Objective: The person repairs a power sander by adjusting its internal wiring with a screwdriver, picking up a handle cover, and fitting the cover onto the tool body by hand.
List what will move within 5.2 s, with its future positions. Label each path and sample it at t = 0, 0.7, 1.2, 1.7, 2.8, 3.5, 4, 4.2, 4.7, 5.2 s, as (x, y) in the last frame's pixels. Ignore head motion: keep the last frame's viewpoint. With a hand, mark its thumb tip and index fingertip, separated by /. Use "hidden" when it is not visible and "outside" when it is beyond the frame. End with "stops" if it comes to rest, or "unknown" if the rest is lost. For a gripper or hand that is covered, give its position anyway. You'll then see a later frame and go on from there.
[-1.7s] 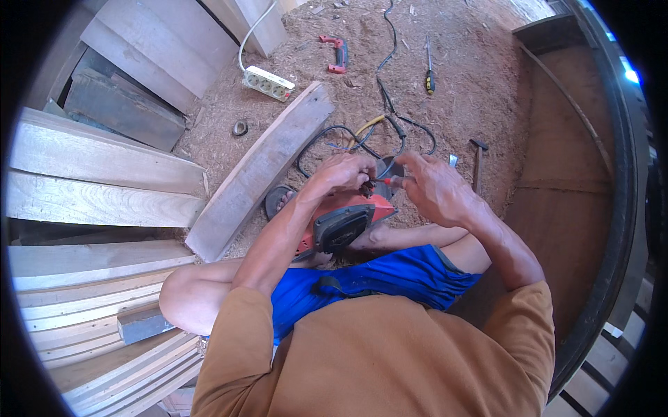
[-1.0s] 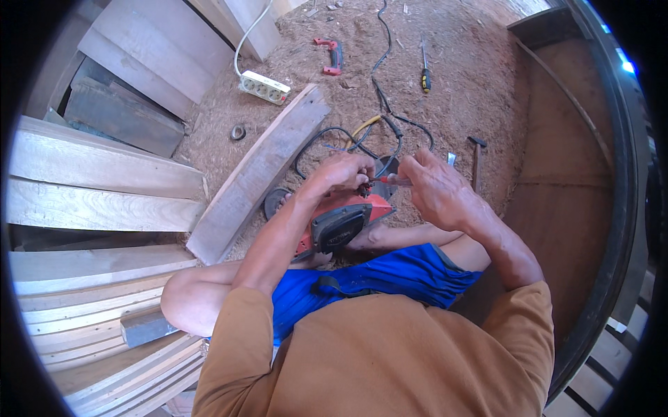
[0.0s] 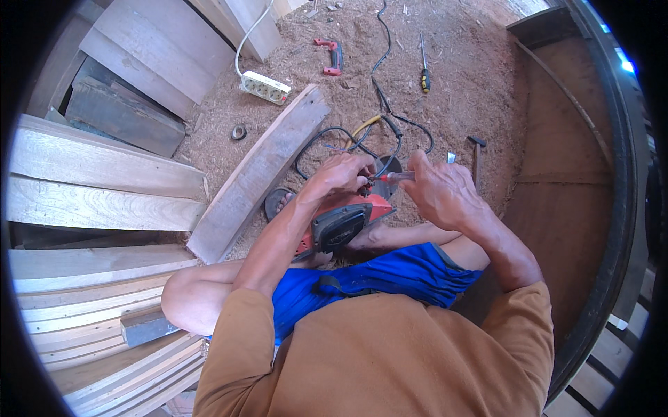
screwdriver with clear and red handle: (394, 177) (392, 179) (392, 178) (391, 181) (393, 179) (394, 180) (392, 181) (397, 182) (399, 205) (405, 212)
left hand: (360, 182)/(366, 176) (362, 183)/(367, 176) (363, 180)/(367, 173) (361, 181)/(366, 175) (364, 181)/(367, 175) (363, 184)/(368, 176) (363, 183)/(368, 176) (364, 184)/(370, 175) (366, 192)/(368, 186) (367, 196)/(367, 185)
right hand: (414, 186)/(423, 176) (404, 190)/(409, 175) (415, 194)/(408, 178) (410, 197)/(408, 181) (411, 188)/(403, 175) (407, 184)/(405, 176) (408, 192)/(401, 176) (414, 189)/(409, 173) (417, 232)/(408, 210) (418, 223)/(415, 215)

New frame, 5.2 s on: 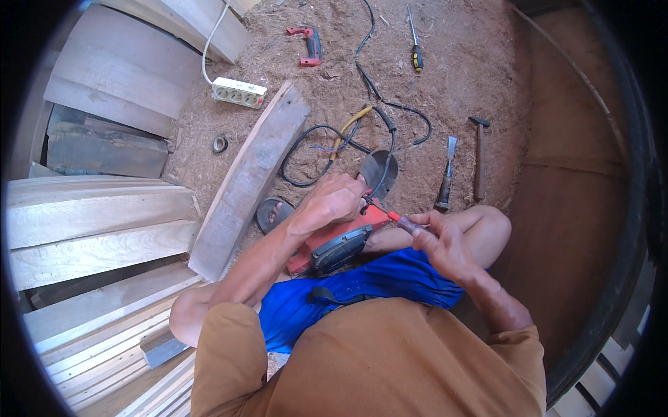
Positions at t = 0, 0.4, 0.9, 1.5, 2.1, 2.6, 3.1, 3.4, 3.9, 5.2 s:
left hand: (359, 202)/(359, 187) (359, 203)/(349, 194) (362, 202)/(356, 190) (363, 202)/(354, 194) (366, 206)/(353, 199) (363, 203)/(355, 196) (361, 198)/(352, 193) (362, 204)/(356, 198) (358, 196)/(350, 189) (366, 192)/(355, 198)
right hand: (413, 232)/(411, 222) (411, 251)/(403, 229) (409, 242)/(404, 232) (415, 231)/(407, 224) (416, 236)/(407, 229) (413, 253)/(405, 234) (411, 249)/(404, 227) (411, 241)/(407, 228) (414, 251)/(406, 226) (407, 245)/(404, 223)

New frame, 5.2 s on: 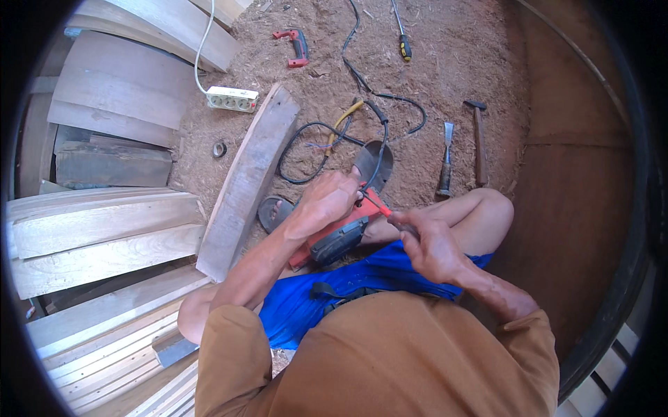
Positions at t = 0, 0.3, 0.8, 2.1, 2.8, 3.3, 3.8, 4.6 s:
screwdriver with clear and red handle: (391, 217) (392, 211) (393, 215) (391, 216) (392, 216) (400, 201) (390, 203) (386, 201)
left hand: (358, 184)/(350, 190) (355, 193)/(345, 187) (358, 192)/(347, 188) (358, 197)/(349, 190) (355, 195)/(347, 187) (349, 187)/(344, 180) (345, 183)/(340, 179) (343, 183)/(342, 178)
right hand: (400, 233)/(396, 210) (406, 221)/(404, 209) (413, 233)/(412, 214) (409, 243)/(399, 221) (409, 235)/(400, 212) (418, 219)/(409, 199) (408, 220)/(396, 202) (407, 226)/(393, 203)

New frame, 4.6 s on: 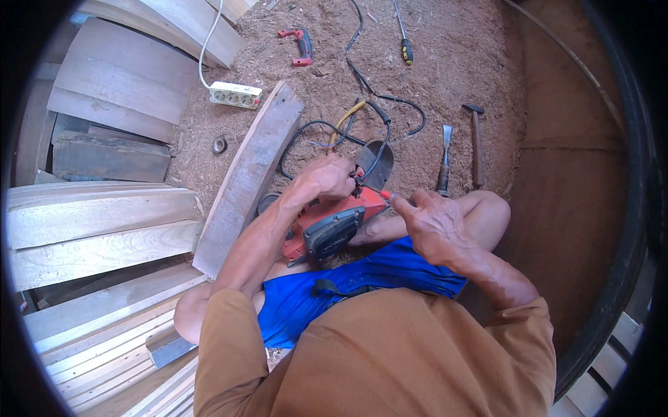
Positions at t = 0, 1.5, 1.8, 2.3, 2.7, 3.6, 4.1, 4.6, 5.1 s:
red and black power sander: (330, 219) (327, 221) (318, 211) (313, 204) stops
screwdriver with clear and red handle: (391, 198) (387, 198) (378, 199) (368, 194) (367, 196) (363, 196) stops
left hand: (346, 180)/(344, 176) (350, 191)/(342, 176) (338, 189)/(332, 174) (327, 174)/(322, 168) (325, 174)/(321, 168) (324, 176)/(320, 164) (321, 172)/(321, 161) (323, 173)/(320, 159) (327, 175)/(320, 159)
right hand: (411, 223)/(398, 200) (399, 208)/(397, 198) (396, 213)/(397, 197) (379, 213)/(373, 189) (374, 209)/(371, 191) (369, 202)/(370, 202) (378, 213)/(373, 194) (370, 200)/(371, 193) (367, 202)/(365, 193)

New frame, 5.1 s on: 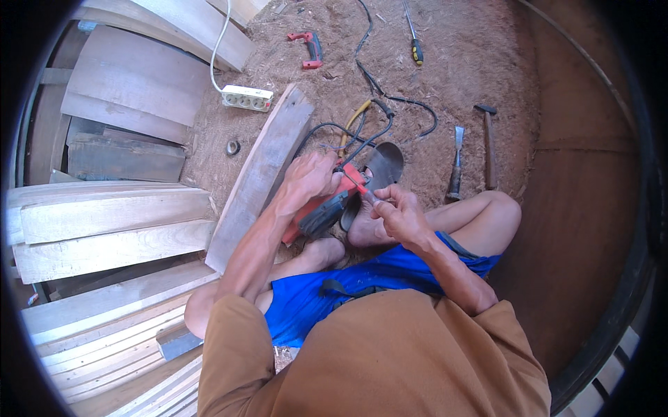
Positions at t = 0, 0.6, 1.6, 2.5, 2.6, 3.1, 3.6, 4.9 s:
left hand: (336, 176)/(330, 159) (335, 171)/(330, 155) (334, 172)/(328, 159) (328, 167)/(329, 157) (327, 166)/(328, 158) (327, 165)/(330, 157) (328, 168)/(331, 156) (333, 168)/(327, 158)

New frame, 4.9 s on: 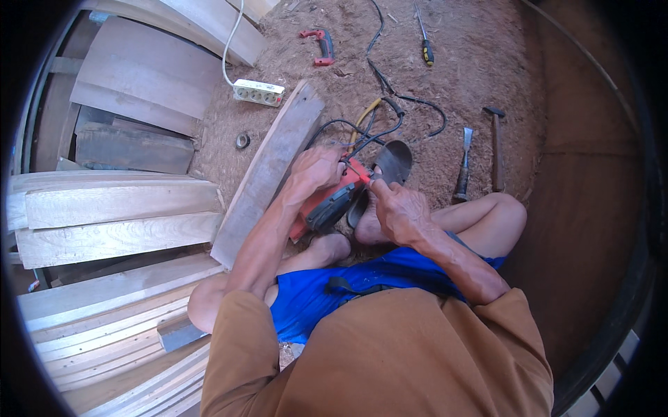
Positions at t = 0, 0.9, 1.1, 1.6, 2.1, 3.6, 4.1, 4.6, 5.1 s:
screwdriver with clear and red handle: (371, 183) (371, 183) (370, 184) (367, 183) (372, 180) (367, 181) (383, 174) (386, 158) (356, 148)
left hand: (341, 166)/(336, 156) (340, 167)/(336, 155) (338, 168)/(334, 157) (338, 167)/(333, 157) (338, 167)/(332, 158) (330, 165)/(329, 158) (331, 157)/(331, 168) (322, 169)/(329, 163) (324, 174)/(330, 165)
right hand: (382, 203)/(373, 187) (380, 202)/(373, 184) (374, 189)/(372, 181) (377, 203)/(372, 187) (382, 185)/(381, 173) (375, 184)/(374, 182) (392, 187)/(387, 179) (383, 179)/(390, 173) (346, 171)/(351, 169)

